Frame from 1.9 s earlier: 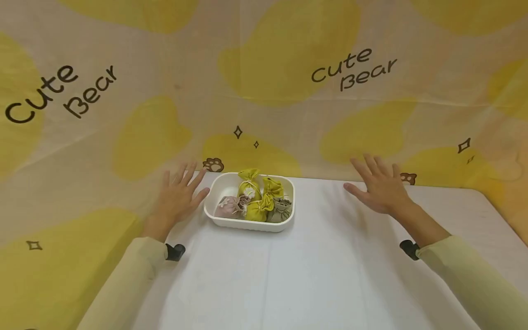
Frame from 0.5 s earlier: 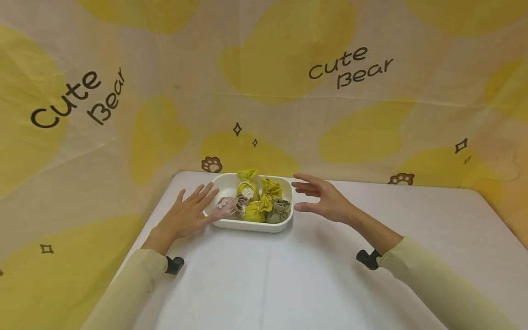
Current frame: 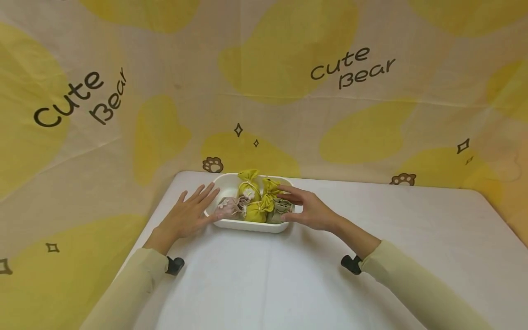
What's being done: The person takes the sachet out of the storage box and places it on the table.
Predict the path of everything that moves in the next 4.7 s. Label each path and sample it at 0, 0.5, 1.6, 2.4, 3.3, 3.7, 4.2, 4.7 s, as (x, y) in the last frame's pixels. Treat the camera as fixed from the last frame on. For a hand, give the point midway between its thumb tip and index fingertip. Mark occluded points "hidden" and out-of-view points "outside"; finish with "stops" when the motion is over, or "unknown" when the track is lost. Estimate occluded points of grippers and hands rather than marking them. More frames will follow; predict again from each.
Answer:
gray-green cloth sachet: (279, 212) (278, 212) (278, 210) (304, 192) (336, 203) stops
right hand: (275, 203) (274, 201) (275, 193) (300, 171) (334, 183) (332, 183) (310, 181) (285, 182)

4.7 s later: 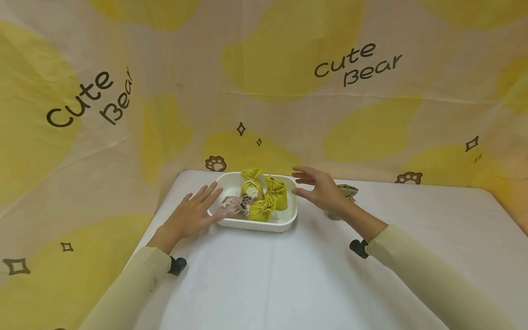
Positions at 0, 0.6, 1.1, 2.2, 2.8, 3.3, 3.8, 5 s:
yellow cloth sachet: (278, 194) (278, 194) (277, 194) (283, 199) (287, 192) (303, 182) (322, 184) (318, 198)
right hand: (289, 180) (274, 184) (273, 182) (282, 180) (287, 170) (301, 160) (323, 164) (306, 178)

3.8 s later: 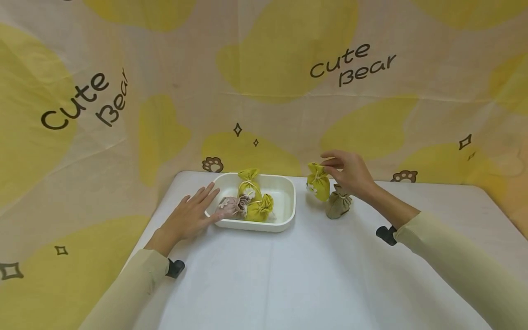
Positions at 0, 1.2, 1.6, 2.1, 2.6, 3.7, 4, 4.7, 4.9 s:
yellow cloth sachet: (318, 182) (316, 197) stops
yellow cloth sachet: (259, 210) (259, 210) (259, 210) (259, 210) (257, 209) (266, 208) (269, 207) (289, 184) (295, 173)
right hand: (319, 164) (303, 178) (283, 185) (261, 200) (257, 205) (263, 200) (267, 195) (290, 167) (298, 157)

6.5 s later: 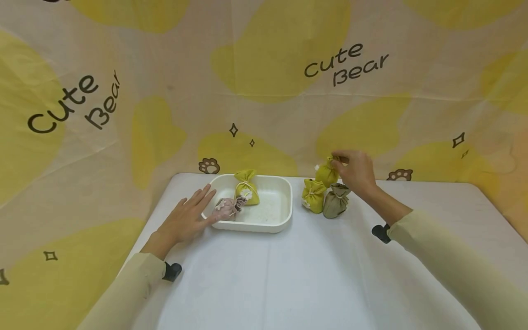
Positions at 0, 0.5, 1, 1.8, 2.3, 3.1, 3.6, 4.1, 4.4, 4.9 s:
pink cloth sachet: (227, 208) (227, 208) (227, 208) (227, 208) (227, 208) (227, 208) (227, 208) (229, 208) (240, 210) (256, 207)
right hand: (330, 158) (334, 159) (334, 168) (285, 170) (259, 181) (235, 200) (233, 202) (237, 200) (243, 194) (254, 186)

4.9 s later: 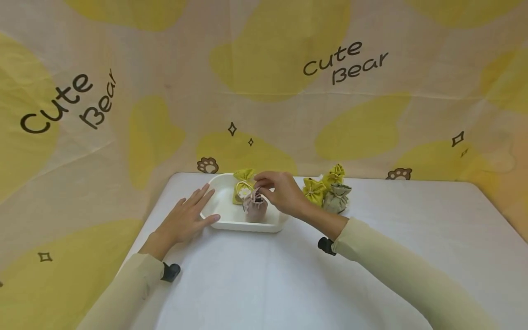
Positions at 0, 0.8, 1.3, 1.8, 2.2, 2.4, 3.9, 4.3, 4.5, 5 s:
pink cloth sachet: (255, 207) (280, 192) (300, 199) (316, 213) (319, 221) (318, 222) (312, 222) stops
right hand: (253, 186) (280, 168) (300, 168) (316, 184) (318, 196) (319, 196) (258, 170) (247, 172) (245, 172) (241, 169)

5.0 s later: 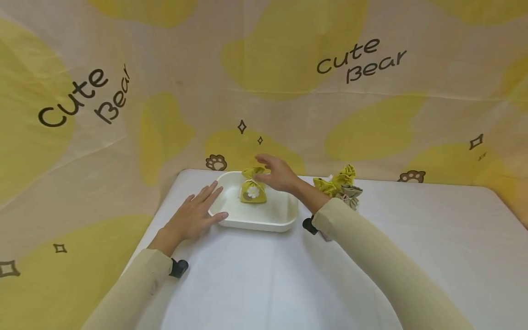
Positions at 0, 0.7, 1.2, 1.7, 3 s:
yellow cloth sachet: (252, 187) (252, 189) (253, 195) (261, 185) (311, 165)
right hand: (250, 167) (251, 174) (249, 177) (257, 163) (314, 145)

